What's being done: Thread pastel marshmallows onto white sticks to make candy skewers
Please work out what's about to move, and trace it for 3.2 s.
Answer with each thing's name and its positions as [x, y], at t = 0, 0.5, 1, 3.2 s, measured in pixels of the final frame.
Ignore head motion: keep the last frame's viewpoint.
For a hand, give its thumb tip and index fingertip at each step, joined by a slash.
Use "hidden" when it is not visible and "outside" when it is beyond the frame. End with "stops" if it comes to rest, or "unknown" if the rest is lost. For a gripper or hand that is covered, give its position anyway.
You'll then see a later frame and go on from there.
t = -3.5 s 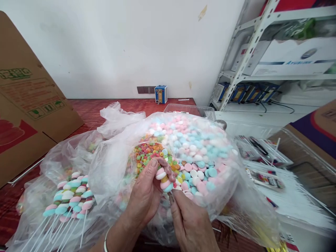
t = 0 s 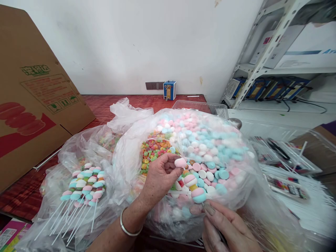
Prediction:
pink and white marshmallow: [180, 162] [179, 162] [180, 164] [136, 185]
left hand: [184, 168]/[182, 161] [183, 168]/[179, 162] [183, 169]/[181, 163] [143, 179]/[148, 176]
right hand: [205, 205]/[195, 215] [203, 205]/[194, 211] [195, 201]/[184, 204] unknown

